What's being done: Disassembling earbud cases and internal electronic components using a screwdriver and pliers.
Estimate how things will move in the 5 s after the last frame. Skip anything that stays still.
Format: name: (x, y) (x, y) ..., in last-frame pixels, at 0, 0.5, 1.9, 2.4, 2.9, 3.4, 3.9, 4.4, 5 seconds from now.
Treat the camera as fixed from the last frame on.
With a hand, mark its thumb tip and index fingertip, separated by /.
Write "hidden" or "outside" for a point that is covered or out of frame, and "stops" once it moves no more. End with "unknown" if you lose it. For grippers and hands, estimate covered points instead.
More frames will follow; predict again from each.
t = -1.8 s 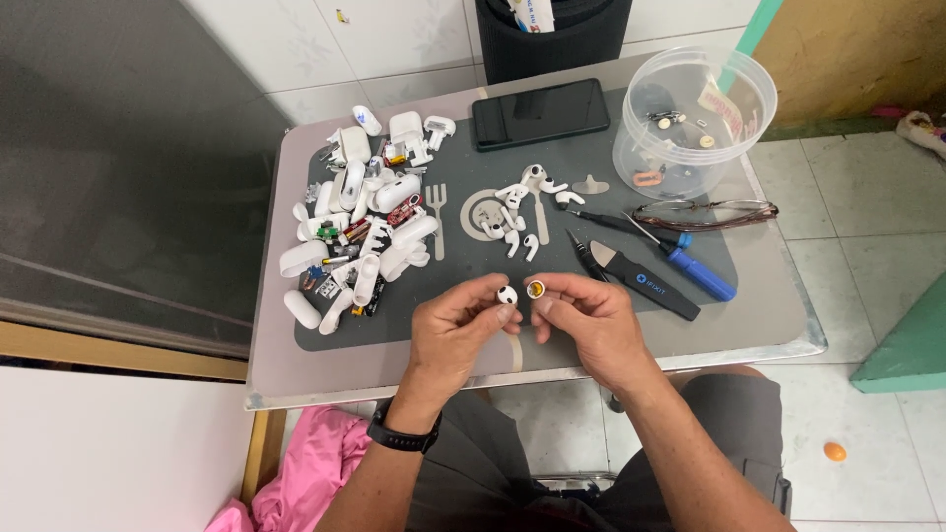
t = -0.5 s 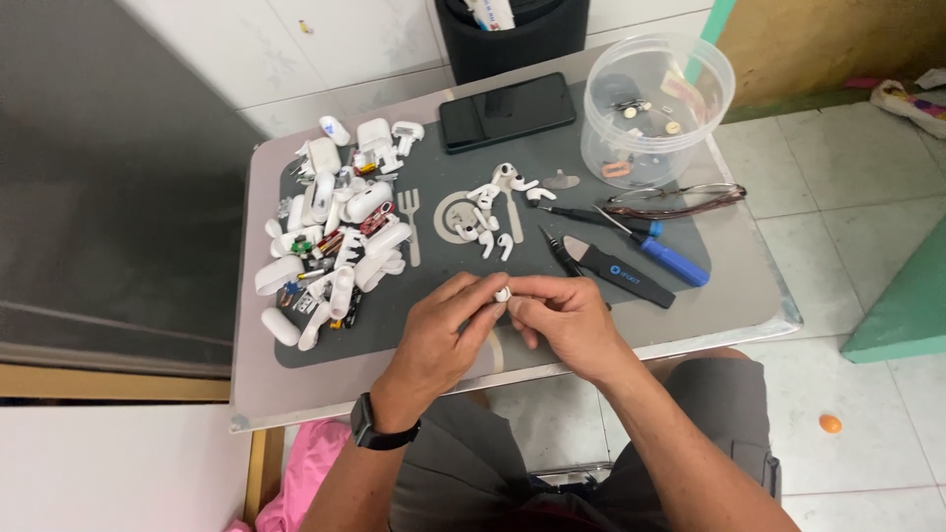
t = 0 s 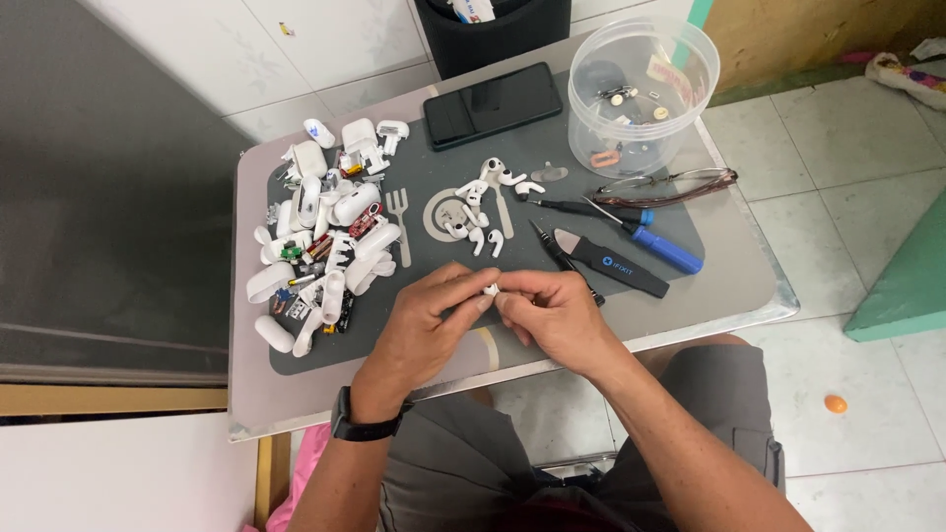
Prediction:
white earbud with opened shell: (491, 290) (488, 282) (494, 280) (499, 277) (493, 280) (483, 281) (482, 297) (489, 304) (466, 297)
left hand: (481, 298)/(496, 268) (484, 296)/(492, 264) (486, 285)/(486, 262) (487, 283)/(486, 267) (475, 288)/(471, 273) (453, 286)/(450, 277) (449, 300)/(444, 281) (455, 306)/(461, 282) (449, 307)/(452, 278)
right hand: (499, 302)/(481, 278) (500, 294)/(481, 269) (499, 293)/(488, 269) (502, 294)/(489, 272) (499, 292)/(485, 281) (522, 286)/(504, 280) (499, 303)/(485, 288) (500, 301)/(488, 284) (473, 311)/(460, 290)

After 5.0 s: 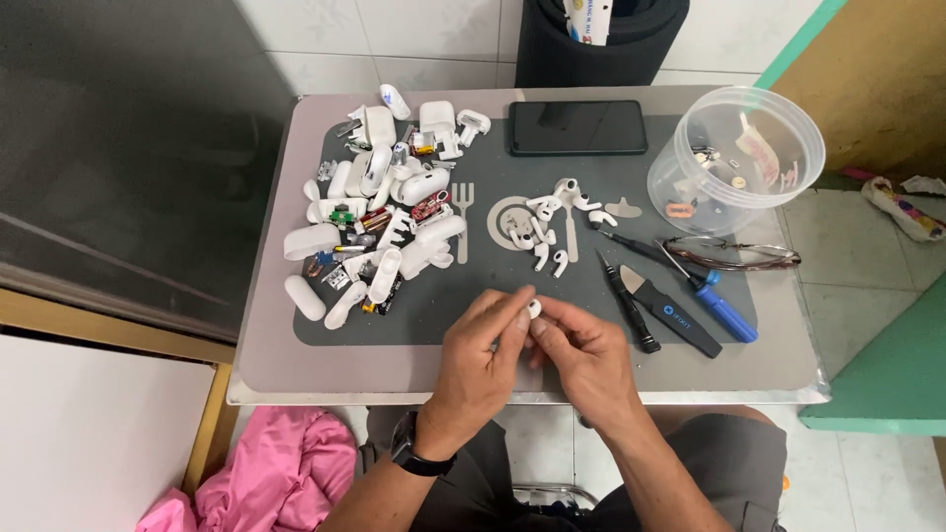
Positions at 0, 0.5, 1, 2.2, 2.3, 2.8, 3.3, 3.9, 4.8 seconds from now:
white earbud with opened shell: (534, 309) (532, 309) (614, 266) (703, 175) (711, 167) stops
white earbud: (522, 238) (522, 238) (522, 238) (522, 238) (522, 238) (522, 241) (509, 263) (518, 327) (535, 309)
black-handled metal pry blade: (670, 312) (670, 312) (670, 312) (670, 312) (670, 312) (670, 312) (670, 312) (653, 309) (575, 305)
left hand: (525, 316)/(535, 288) (537, 316)/(539, 288) (516, 314)/(517, 286) (536, 322)/(546, 307) (536, 321)/(547, 307) (527, 272)/(535, 239) (518, 279)/(518, 265) (530, 333)/(549, 318) (534, 325)/(546, 315)
right hand: (534, 324)/(523, 300) (541, 324)/(533, 298) (654, 263)/(639, 262) outside/(598, 497) (635, 488)/(600, 455) (604, 361)/(594, 343) (612, 367)/(611, 353) (673, 335)/(682, 297) (542, 318)/(541, 311)

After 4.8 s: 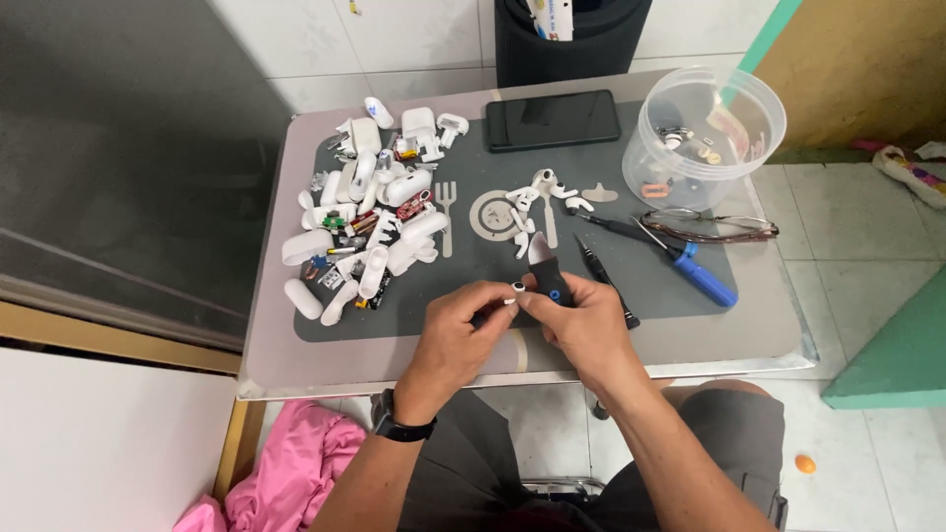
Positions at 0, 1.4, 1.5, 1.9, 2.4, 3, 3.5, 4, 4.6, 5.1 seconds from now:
white earbud: (516, 291) (518, 288) (516, 289) (523, 285) (519, 280) (516, 198) (629, 142) stops
white earbud: (544, 179) (544, 179) (544, 179) (544, 179) (544, 179) (544, 179) (544, 179) (525, 175) (557, 311) (556, 303)
black-handled metal pry blade: (551, 284) (544, 318) (543, 318) (534, 304) (561, 309) (585, 316) (578, 311) (582, 307) (585, 303) (601, 293)
left hand: (512, 305)/(521, 294) (511, 284)/(511, 289) (510, 284)/(510, 289) (510, 281)/(506, 295) (507, 282)/(504, 283) (520, 197)/(510, 199) (551, 157)/(546, 162) (528, 200)/(532, 178) (553, 323)/(563, 296) (543, 300)/(553, 287)
right hand: (520, 298)/(520, 292) (550, 328)/(547, 317) (546, 328)/(546, 320) (538, 327)/(540, 325) (564, 319)/(553, 309) (585, 330)/(570, 313) (584, 325)/(579, 305) (585, 317)/(581, 296) (559, 316)/(561, 314) (582, 302)/(571, 317)

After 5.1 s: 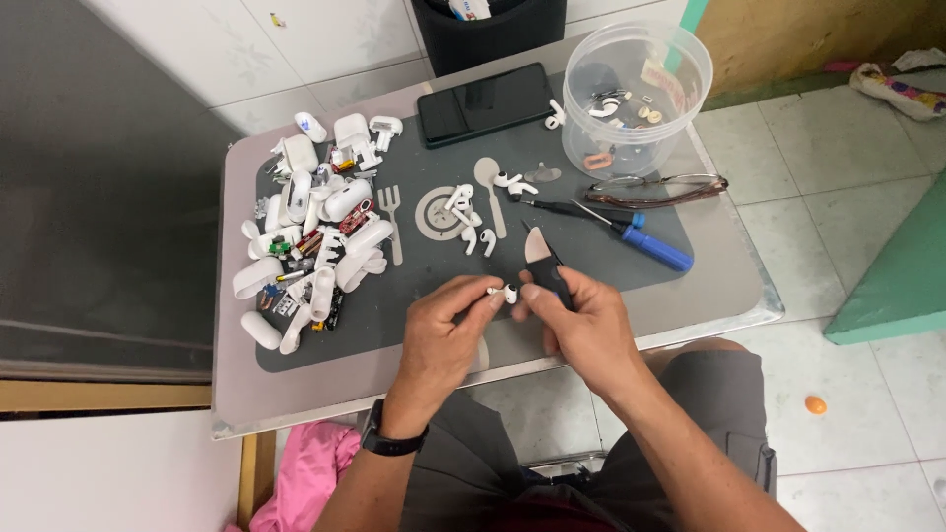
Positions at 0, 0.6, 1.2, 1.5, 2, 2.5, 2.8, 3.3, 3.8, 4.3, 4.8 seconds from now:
black-handled metal pry blade: (550, 278) (532, 292) (523, 304) (530, 301) (521, 302) (510, 295) (519, 289) (523, 298) (510, 292) (521, 281) (537, 312)
right hand: (531, 290)/(523, 306) (531, 311)/(517, 307) (527, 314)/(530, 328) (533, 311)/(535, 321) (526, 313)/(528, 317) (524, 324)/(529, 327) (525, 306)/(535, 320) (528, 307)/(531, 323) (516, 309)/(528, 320) (528, 292)/(526, 308) (527, 318)/(529, 314)

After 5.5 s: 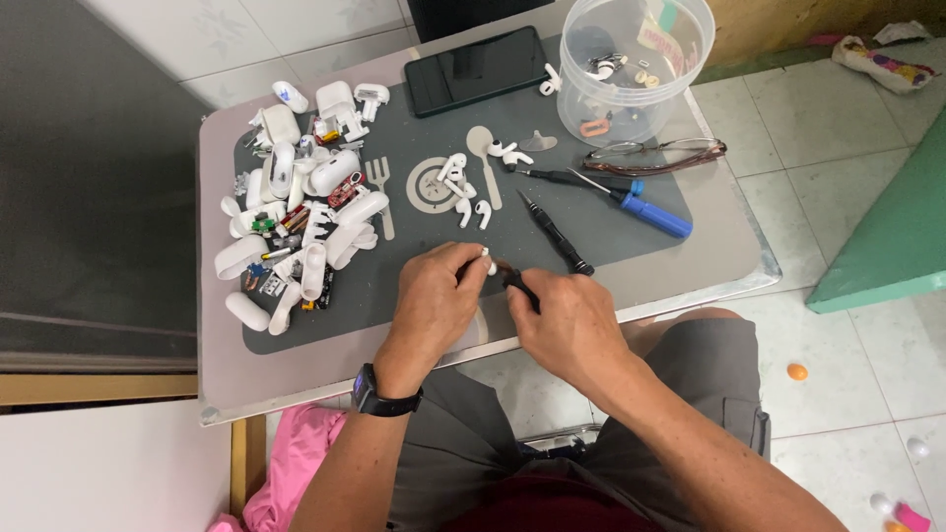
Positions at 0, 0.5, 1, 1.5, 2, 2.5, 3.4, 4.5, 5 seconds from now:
black-handled metal pry blade: (517, 284) (498, 273) (518, 277) (517, 269) (515, 267) (508, 261) (534, 253) (517, 266) (510, 258)
right hand: (514, 289)/(528, 310) (505, 280)/(524, 301) (519, 280)/(531, 309) (519, 274)/(531, 301) (515, 274)/(529, 301) (509, 278)/(524, 296) (539, 260)/(530, 295) (525, 271)/(534, 301) (519, 268)/(533, 293)

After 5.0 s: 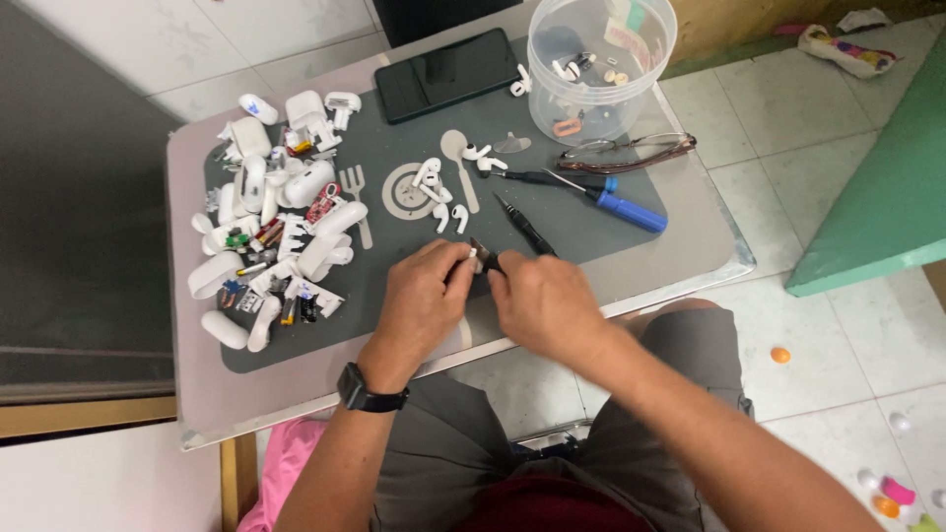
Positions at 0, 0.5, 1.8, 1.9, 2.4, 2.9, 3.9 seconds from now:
white earbud: (475, 259) (473, 262) (473, 261) (471, 263) (467, 263) (462, 272) (476, 281)
black-handled metal pry blade: (489, 260) (478, 257) (484, 260) (481, 260) (476, 259) (512, 267) (516, 267)
left hand: (472, 262)/(475, 256) (470, 267)/(473, 262) (470, 264)/(473, 262) (472, 266)/(472, 262) (465, 272)/(468, 268) (458, 287)/(462, 273) (465, 292)/(473, 269)
right hand: (499, 269)/(515, 294) (489, 283)/(505, 291) (489, 285)/(504, 293) (489, 285)/(504, 294) (478, 282)/(494, 290) (485, 289)/(487, 296) (494, 272)/(482, 253)

